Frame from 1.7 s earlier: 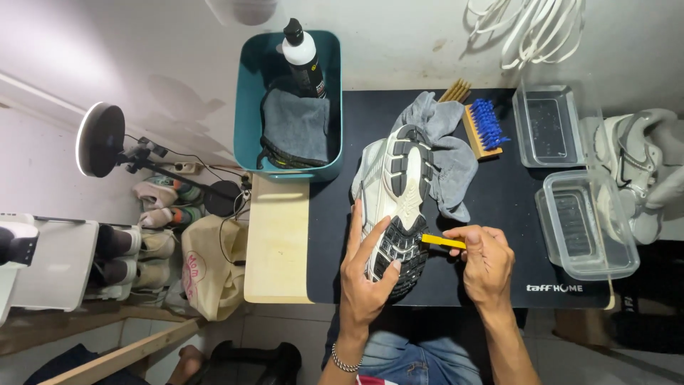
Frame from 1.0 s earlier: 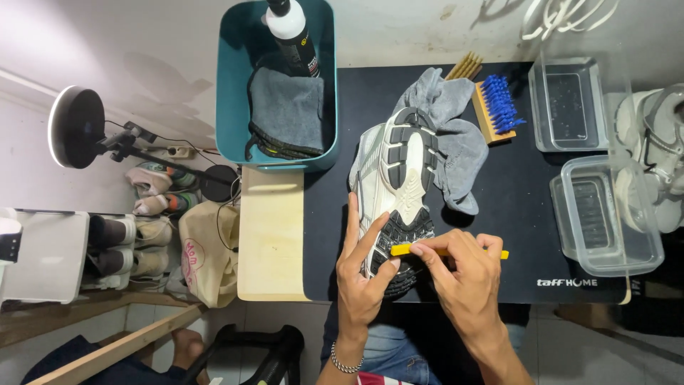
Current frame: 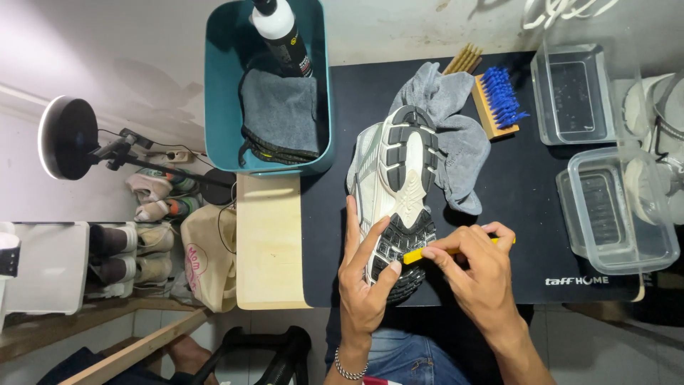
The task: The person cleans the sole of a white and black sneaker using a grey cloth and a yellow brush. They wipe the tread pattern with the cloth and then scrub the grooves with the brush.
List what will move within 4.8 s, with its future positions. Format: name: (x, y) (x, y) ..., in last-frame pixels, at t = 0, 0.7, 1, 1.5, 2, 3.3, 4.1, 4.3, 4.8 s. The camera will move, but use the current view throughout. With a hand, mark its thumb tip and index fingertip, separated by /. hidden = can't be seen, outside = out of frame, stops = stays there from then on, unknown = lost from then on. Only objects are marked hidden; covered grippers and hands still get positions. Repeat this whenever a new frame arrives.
thin yellow brush: (458, 248) (464, 265) (434, 266) (467, 250) (470, 244) (467, 261) (456, 283) (446, 269) (439, 281)
right hand: (426, 250)/(429, 257) (434, 258)/(442, 263) (410, 254)/(419, 264) (429, 254)/(436, 255) (433, 250)/(440, 256) (446, 250)/(447, 253) (449, 261)/(462, 285) (442, 247)/(453, 268) (433, 261)/(448, 281)

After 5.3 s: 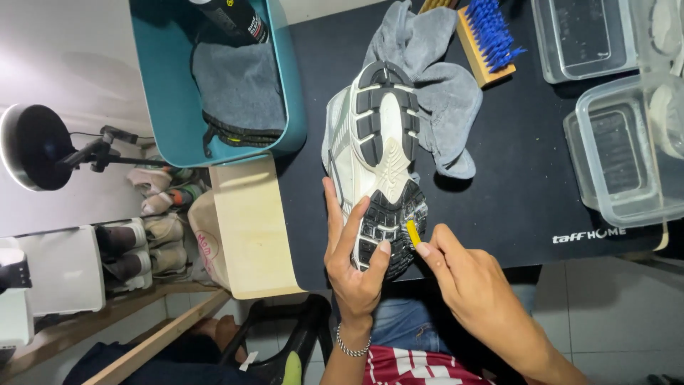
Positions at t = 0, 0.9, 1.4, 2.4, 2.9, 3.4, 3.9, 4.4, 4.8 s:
thin yellow brush: (436, 268) (456, 219) (476, 193) (436, 244) (438, 246) (448, 250) (449, 255) (458, 198) (439, 180)
right hand: (424, 246)/(447, 267) (418, 224)/(427, 231) (440, 200)/(440, 206) (401, 232)/(422, 249) (406, 235)/(427, 249) (415, 247)/(430, 256) (418, 243)/(439, 256) (407, 209)/(416, 212) (395, 201)/(403, 198)

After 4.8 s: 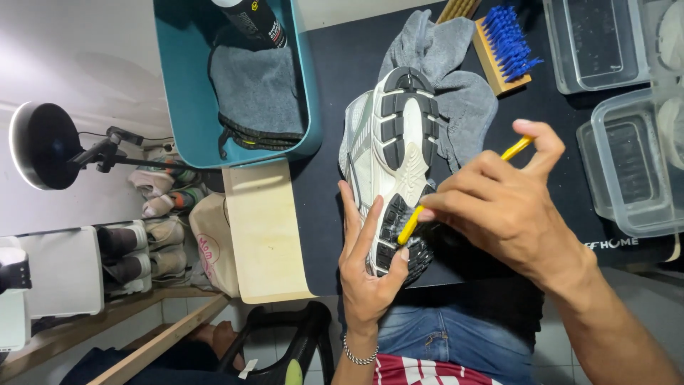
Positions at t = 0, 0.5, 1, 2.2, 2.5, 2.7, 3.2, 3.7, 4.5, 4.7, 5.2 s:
thin yellow brush: (464, 184) (450, 191) (466, 184) (489, 182) (475, 191) (490, 183) (476, 195) (479, 191) (492, 173) (506, 160) (494, 179)
left hand: (403, 246)/(379, 199) (397, 249)/(378, 199) (388, 252)/(380, 200) stops
right hand: (418, 204)/(426, 201) (409, 213)/(418, 218) (422, 197)/(427, 201) (444, 197)/(451, 193) (432, 203)/(439, 207) (448, 193)/(454, 196) (441, 218)/(450, 217) (436, 211)/(447, 209) (442, 189)/(460, 188) (461, 173)/(467, 173) (455, 203)/(462, 197)

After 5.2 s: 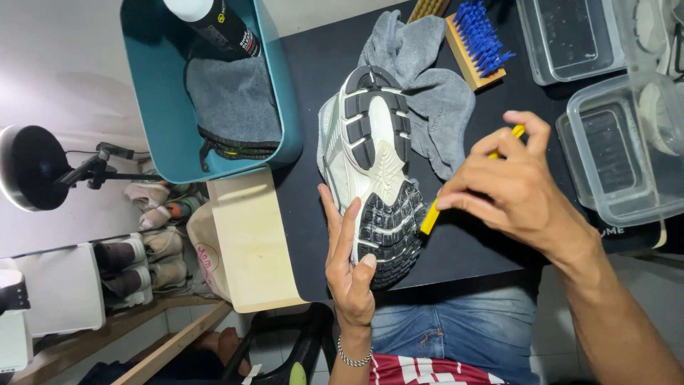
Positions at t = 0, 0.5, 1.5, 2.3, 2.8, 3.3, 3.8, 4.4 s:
thin yellow brush: (471, 178) (457, 196) (437, 244) (436, 220) (436, 215) (434, 230) (429, 260) (435, 231)
left hand: (368, 254)/(357, 201) (366, 253)/(355, 201) (379, 245)/(358, 198) stops
right hand: (435, 203)/(442, 197) (427, 204)/(432, 210) (405, 238)/(410, 240) (396, 226)/(407, 232) (399, 209)/(413, 218) (409, 220)/(420, 230) (404, 246)/(426, 263) (412, 222)/(424, 235)

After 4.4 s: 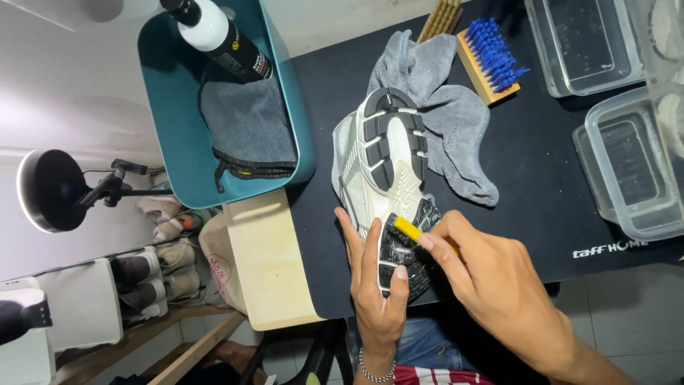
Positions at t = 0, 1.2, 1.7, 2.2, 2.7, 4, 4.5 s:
thin yellow brush: (452, 251) (477, 261) (496, 286) (470, 260) (487, 264) (485, 236) (468, 239)
right hand: (428, 242)/(441, 254) (446, 240)/(468, 256) (447, 271)/(476, 284) (442, 248)/(455, 258) (455, 248)/(480, 259) (444, 245)/(454, 241) (432, 252)/(440, 252)

